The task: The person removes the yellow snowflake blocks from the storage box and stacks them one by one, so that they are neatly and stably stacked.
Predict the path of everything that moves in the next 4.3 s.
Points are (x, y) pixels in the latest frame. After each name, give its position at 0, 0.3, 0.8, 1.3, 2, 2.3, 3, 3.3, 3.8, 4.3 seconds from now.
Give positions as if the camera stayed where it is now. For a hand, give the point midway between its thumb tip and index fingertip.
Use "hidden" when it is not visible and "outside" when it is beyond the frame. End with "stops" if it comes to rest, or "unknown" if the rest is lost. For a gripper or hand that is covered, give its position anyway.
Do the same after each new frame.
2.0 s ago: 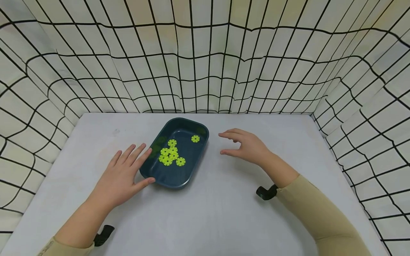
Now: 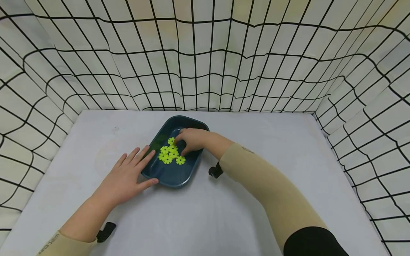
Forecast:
yellow snowflake block: hidden hidden (186, 149) (186, 148) (186, 149) (187, 150) (186, 141) (196, 138) (217, 148) (227, 160)
right hand: (170, 151) (170, 149) (176, 149) (178, 150) (177, 149) (176, 149) (176, 137) (186, 136) (207, 145) (217, 157)

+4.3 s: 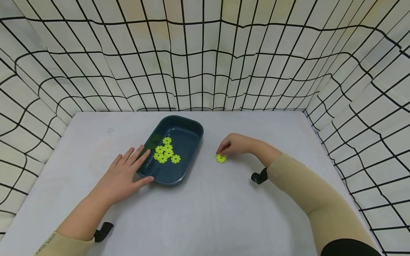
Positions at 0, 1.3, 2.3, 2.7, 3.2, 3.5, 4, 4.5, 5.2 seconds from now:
right hand: (211, 155) (211, 159) (204, 149) (189, 142) (171, 145) (171, 155) stops

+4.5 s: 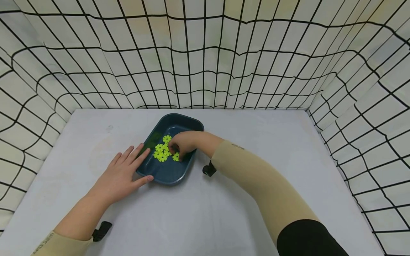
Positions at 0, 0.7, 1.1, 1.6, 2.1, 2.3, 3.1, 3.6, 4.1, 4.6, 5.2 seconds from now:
yellow snowflake block: (176, 156) (177, 156) (176, 155) (175, 155) (174, 154) (173, 151) (190, 136) (212, 142) (222, 154) stops
right hand: (169, 158) (170, 157) (169, 157) (166, 155) (164, 153) (164, 150) (181, 133) (204, 139) (213, 151) stops

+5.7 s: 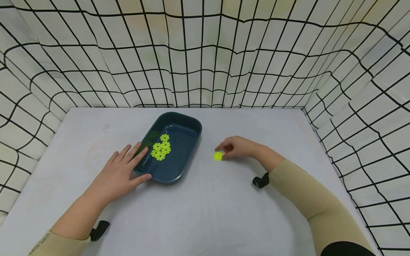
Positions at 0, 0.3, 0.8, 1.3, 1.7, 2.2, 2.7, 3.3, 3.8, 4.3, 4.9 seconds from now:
right hand: (211, 155) (211, 156) (211, 156) (210, 156) (210, 156) (210, 157) (209, 152) (196, 138) (172, 135) (160, 141) (157, 145)

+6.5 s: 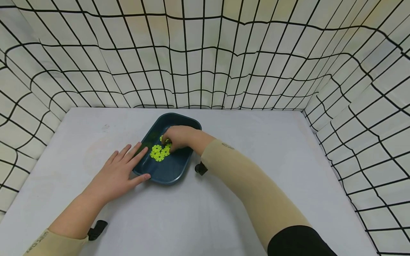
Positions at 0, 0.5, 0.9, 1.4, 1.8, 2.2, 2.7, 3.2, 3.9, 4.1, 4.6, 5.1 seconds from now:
yellow snowflake block: (167, 146) (170, 147) (172, 148) (173, 143) (177, 139) (190, 139) (212, 151) (219, 156) stops
right hand: (159, 148) (162, 148) (165, 150) (165, 145) (170, 141) (183, 141) (205, 153) (211, 157) stops

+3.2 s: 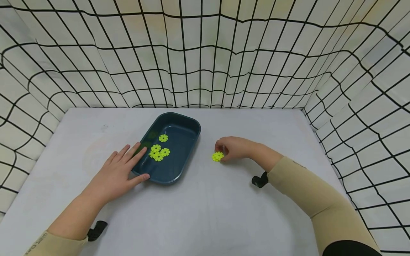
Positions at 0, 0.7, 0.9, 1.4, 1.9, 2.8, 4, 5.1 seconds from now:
right hand: (211, 157) (209, 158) (209, 157) (209, 157) (208, 158) (208, 159) (207, 151) (168, 132)

